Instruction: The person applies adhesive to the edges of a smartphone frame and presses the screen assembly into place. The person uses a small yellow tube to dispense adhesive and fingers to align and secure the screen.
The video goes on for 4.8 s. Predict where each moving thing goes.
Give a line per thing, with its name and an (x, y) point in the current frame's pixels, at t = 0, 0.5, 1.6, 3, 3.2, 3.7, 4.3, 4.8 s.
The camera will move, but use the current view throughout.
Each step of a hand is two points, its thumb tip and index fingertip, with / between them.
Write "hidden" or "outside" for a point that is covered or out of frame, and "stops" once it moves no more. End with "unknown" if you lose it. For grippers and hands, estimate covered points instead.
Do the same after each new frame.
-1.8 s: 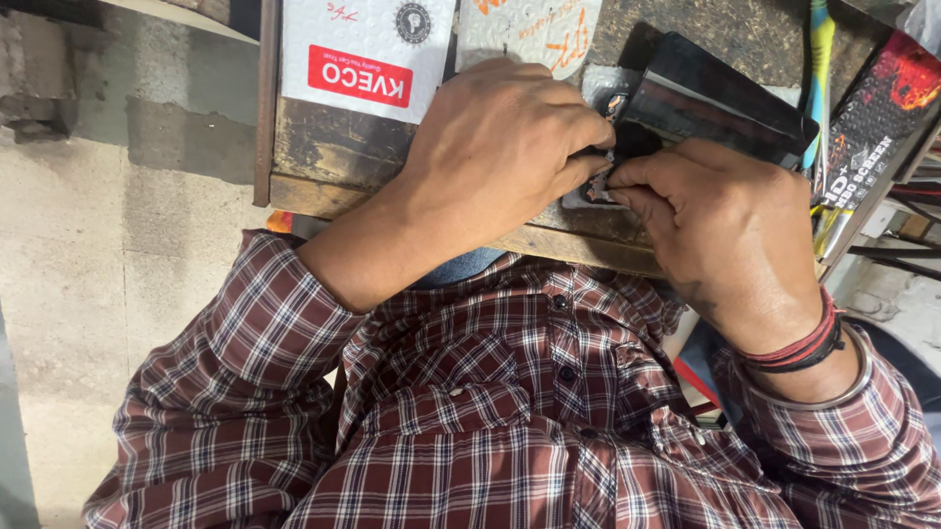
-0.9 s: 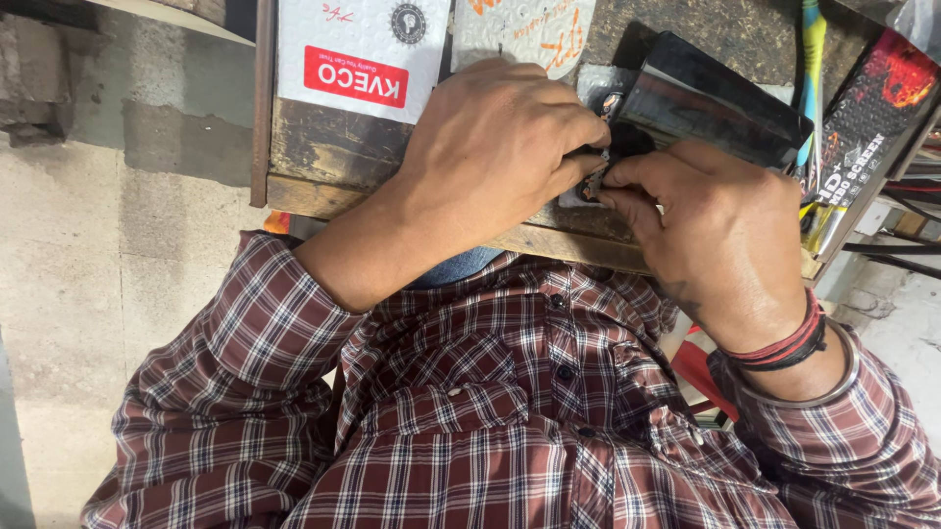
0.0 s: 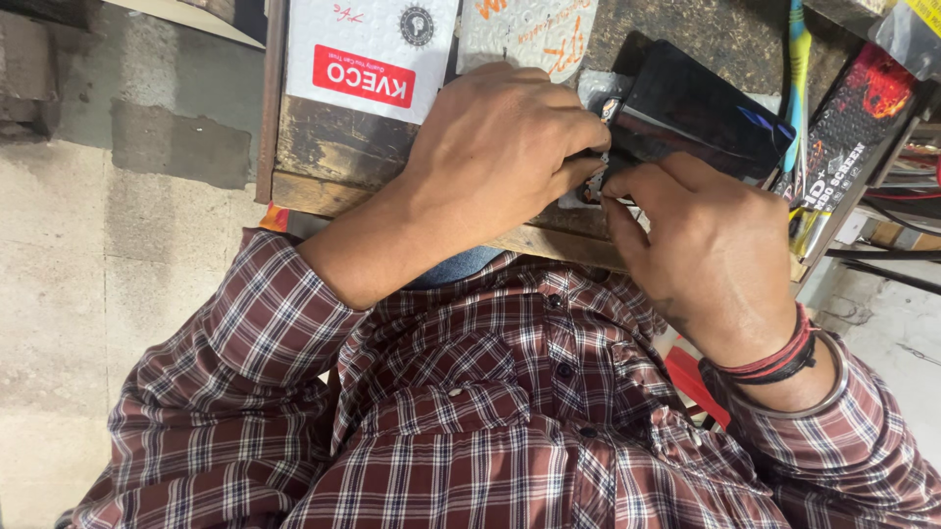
smartphone frame: (637, 144) (633, 142) (634, 139) (621, 153) (621, 155) (619, 164) (638, 178) (631, 177)
long white tape backing strip: hidden hidden hidden hidden hidden (586, 201) (610, 203) (602, 206)
left hand: (592, 171)/(588, 143) (592, 168)/(589, 145) (585, 186)/(585, 129) (559, 194)/(583, 101) (559, 195)/(583, 102) (561, 196)/(588, 103) (566, 198)/(587, 102) (572, 201)/(589, 101)
right hand: (613, 205)/(621, 188) (617, 203)/(624, 190) (612, 204)/(622, 181) (587, 214)/(605, 190) (589, 215)/(604, 193) (605, 216)/(614, 199) (642, 217)/(656, 201) (623, 215)/(636, 202)

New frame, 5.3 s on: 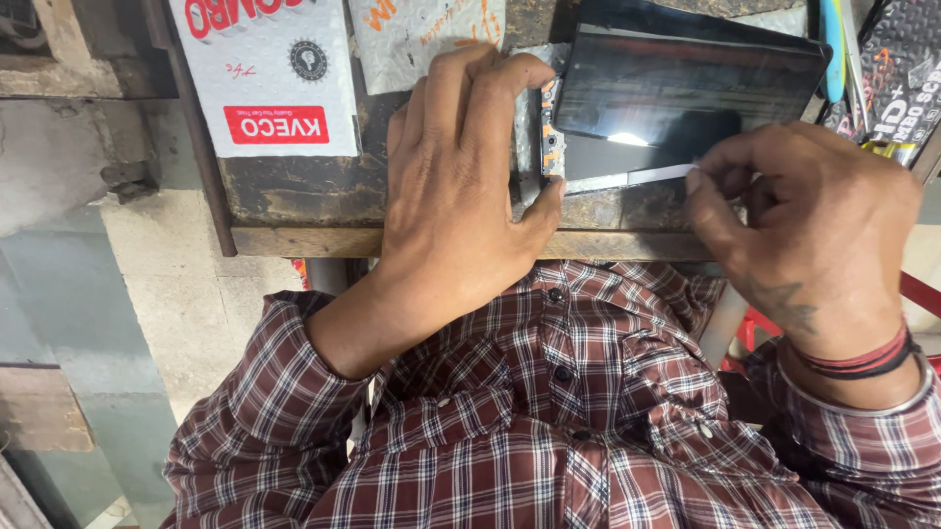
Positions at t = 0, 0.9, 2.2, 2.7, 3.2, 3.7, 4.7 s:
black phone screen: (688, 88) (688, 88) (688, 88) (688, 88) (688, 88) (688, 88) (634, 52)
smartphone frame: (632, 156) (664, 150) (680, 144) (688, 141) (687, 145) (677, 147) (735, 79)
long white tape backing strip: (632, 178) (764, 166) (797, 169) (811, 170) (890, 170) hidden hidden
small bubble wrap sheet: (526, 140) (526, 140) (526, 140) (526, 140) (526, 140) (526, 140) (542, 122)
left hand: (552, 182)/(530, 78) (540, 189)/(522, 77) (559, 210)/(538, 38) (563, 204)/(549, 44) (563, 207)/(554, 50) (566, 204)/(547, 54) (633, 304)/(614, 215)
right hand: (704, 178)/(720, 170) (865, 165)/(877, 168) (901, 183)/(913, 185) (912, 183)/(920, 187) outside (813, 269)/(845, 223) (757, 96)/(800, 11)

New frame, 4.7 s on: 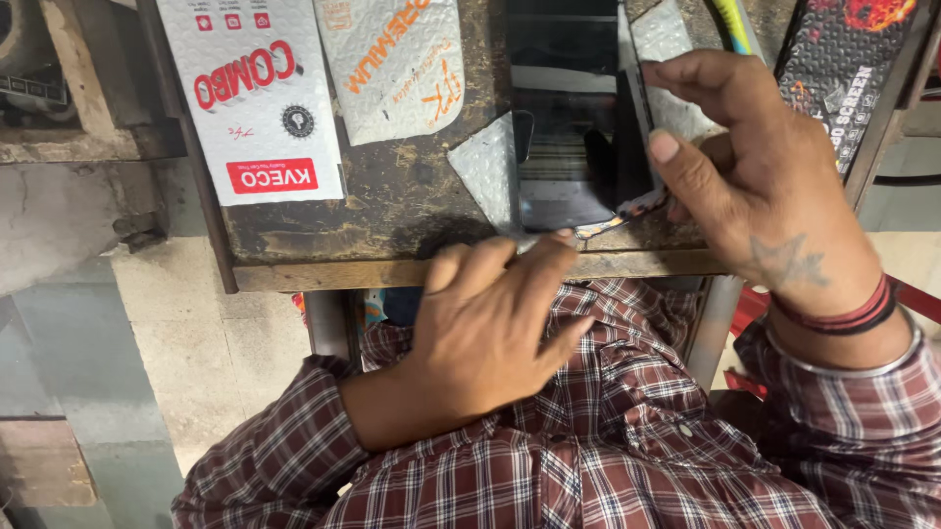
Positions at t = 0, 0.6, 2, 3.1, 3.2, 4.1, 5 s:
black phone screen: (566, 106) (552, 125) (566, 173) (602, 166) (610, 158) (640, 117) (649, 109)
smartphone frame: (629, 132) (618, 106) (657, 163) stops
small bubble wrap sheet: (493, 169) (507, 200) (577, 216) stops
left hand: (589, 319)/(562, 242) (647, 287)/(691, 230) (528, 245)/(557, 65) (548, 225)/(585, 62) (558, 222)/(595, 53) (599, 191)/(619, 19) (602, 190)/(619, 7)
right hand: (658, 140)/(684, 72) (689, 139)/(713, 80) (712, 241)/(700, 172) (749, 230)/(748, 148) (758, 218)/(758, 135) (685, 202)/(702, 183) (732, 246)/(748, 238)

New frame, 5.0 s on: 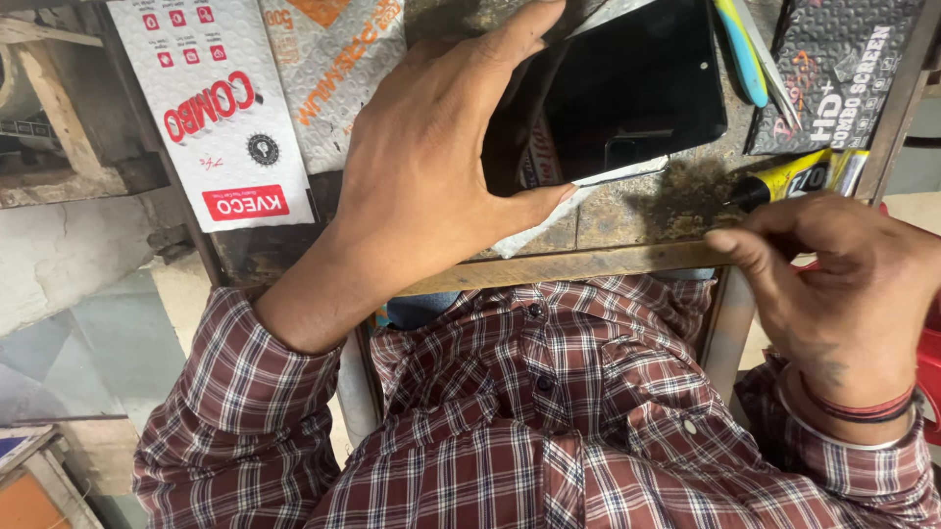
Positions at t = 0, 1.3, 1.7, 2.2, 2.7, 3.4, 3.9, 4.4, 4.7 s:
black phone screen: (610, 100) (632, 93) (644, 85) (644, 84) (646, 85) (645, 73) (633, 73) (600, 84) (606, 74)
left hand: (569, 189)/(549, 3) (577, 175)/(538, 3) (588, 169)/outside (591, 166)/outside (582, 163)/outside (587, 161)/outside (583, 161)/outside (541, 197)/outside (493, 226)/(447, 52)
right hand: (722, 234)/(740, 223) (724, 245)/(724, 218) (687, 181)/(655, 163) (671, 175)/(687, 157) (665, 169)/(674, 144) (635, 175)/(648, 164) (770, 103)/(798, 63) (721, 81)/(765, 21) (663, 140)/(697, 103)

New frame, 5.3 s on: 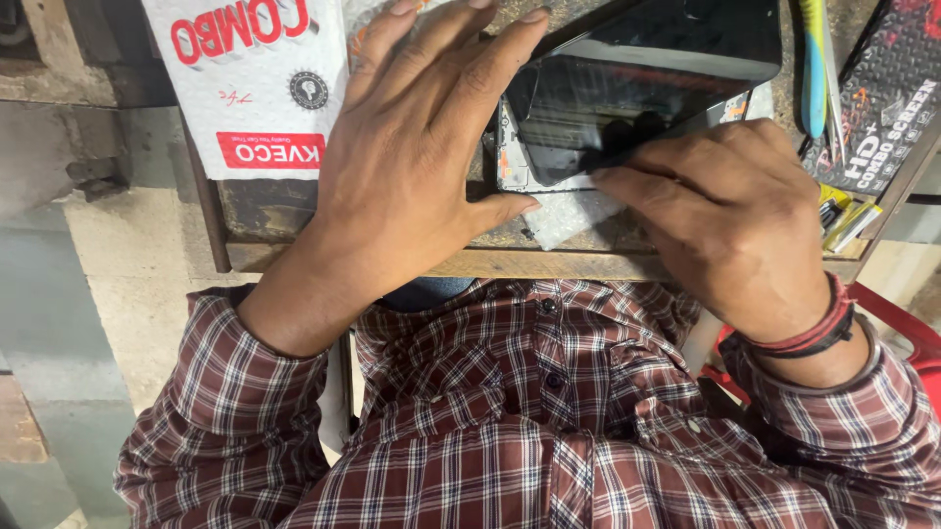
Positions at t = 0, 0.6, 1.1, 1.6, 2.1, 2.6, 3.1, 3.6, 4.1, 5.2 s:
left hand: (529, 206)/(532, 21) (585, 202)/(623, 168) (652, 183)/(665, 150) (642, 187)/(655, 153) (644, 188)/(654, 157) (645, 194)/(657, 157) (654, 186)/(665, 146) (678, 184)/(676, 150) (668, 188)/(670, 160) (669, 185)/(667, 163)
right hand: (646, 199)/(621, 178) (718, 175)/(733, 161) (714, 171)/(742, 146) (715, 168)/(742, 145) (717, 171)/(743, 141) (708, 169)/(735, 144) (723, 167)/(752, 144) (716, 170)/(741, 148) stops

